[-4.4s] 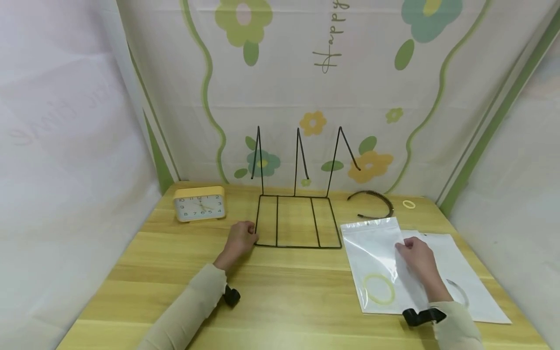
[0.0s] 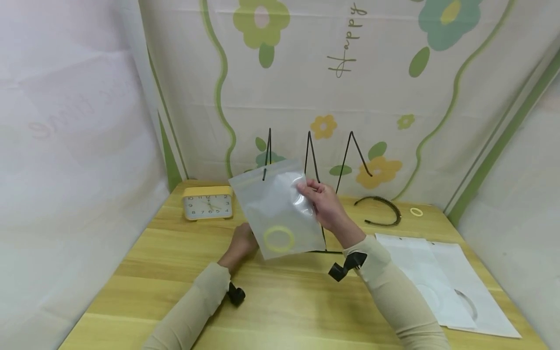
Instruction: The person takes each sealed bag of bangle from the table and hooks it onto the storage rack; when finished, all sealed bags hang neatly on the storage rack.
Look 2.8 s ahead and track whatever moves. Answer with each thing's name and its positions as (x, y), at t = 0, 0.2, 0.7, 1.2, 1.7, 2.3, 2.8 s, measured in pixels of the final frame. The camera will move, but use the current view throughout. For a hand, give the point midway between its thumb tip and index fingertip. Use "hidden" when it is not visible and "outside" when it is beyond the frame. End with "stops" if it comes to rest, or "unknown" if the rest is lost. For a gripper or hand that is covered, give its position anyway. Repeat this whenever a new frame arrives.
sealed bag with yellow bangle: (277, 209) (278, 205) (279, 194) (279, 188) (279, 183) (276, 178) (272, 177)
right hand: (299, 187) (300, 183) (300, 175) (299, 170) (296, 165) (293, 160) (291, 158)

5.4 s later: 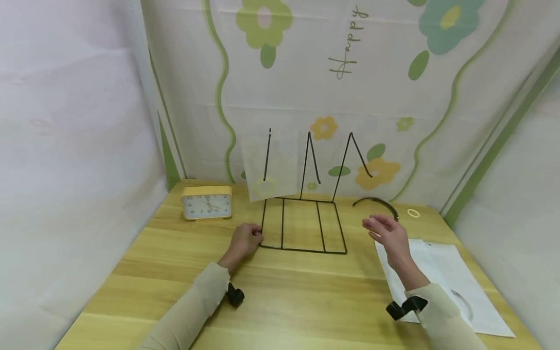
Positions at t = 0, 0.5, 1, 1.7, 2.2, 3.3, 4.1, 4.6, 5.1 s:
sealed bag with white bangle: (420, 271) (420, 271) (420, 271) (409, 278) (407, 271) (405, 261) (373, 245) (341, 241) (315, 233)
right hand: (373, 219) (405, 236) (430, 248) (424, 255) (426, 252) (436, 238) (410, 223) (382, 212) (357, 205)

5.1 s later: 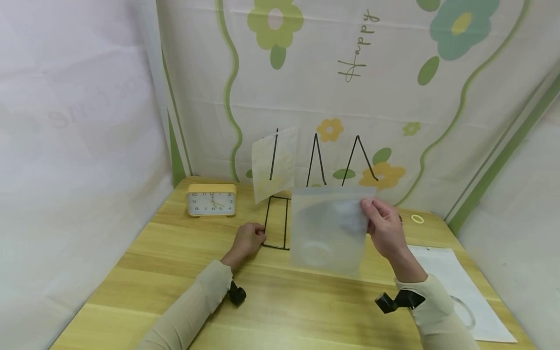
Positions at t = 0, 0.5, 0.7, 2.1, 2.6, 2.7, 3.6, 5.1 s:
sealed bag with white bangle: (330, 230) (323, 225) (321, 224) (319, 211) (318, 202) (317, 199) (315, 188) (314, 174)
right hand: (363, 208) (353, 201) (352, 200) (349, 190) (346, 179) (345, 176) (341, 162) (338, 149)

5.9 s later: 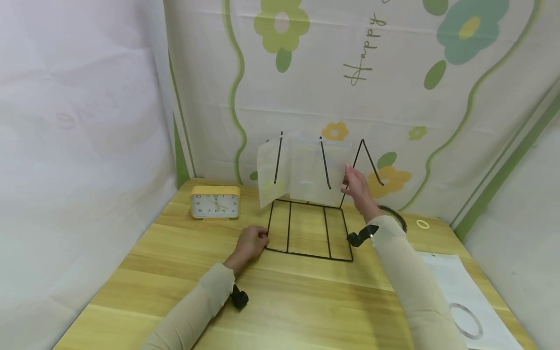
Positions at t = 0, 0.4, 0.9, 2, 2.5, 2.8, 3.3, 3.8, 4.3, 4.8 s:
sealed bag with gray-brown bangle: (462, 300) (462, 300) (462, 300) (462, 300) (456, 293) (455, 293) (454, 293) (446, 279) (428, 256) (417, 242)
right hand: (348, 166) (366, 186) (402, 215) (477, 289) (473, 297) (477, 288) (479, 289) (470, 282) (461, 271) (444, 254)

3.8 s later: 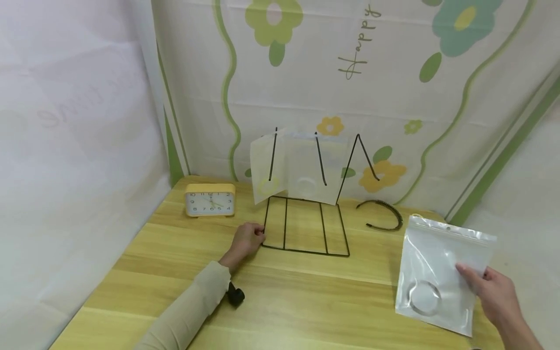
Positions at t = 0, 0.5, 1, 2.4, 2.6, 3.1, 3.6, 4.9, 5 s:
sealed bag with gray-brown bangle: (442, 275) (425, 254) (414, 241) (374, 224) (374, 222) (370, 219) (366, 212) (362, 195) (362, 194)
right hand: (464, 274) (455, 265) (439, 248) (394, 216) (395, 215) (392, 211) (388, 207) (382, 189) (382, 187)

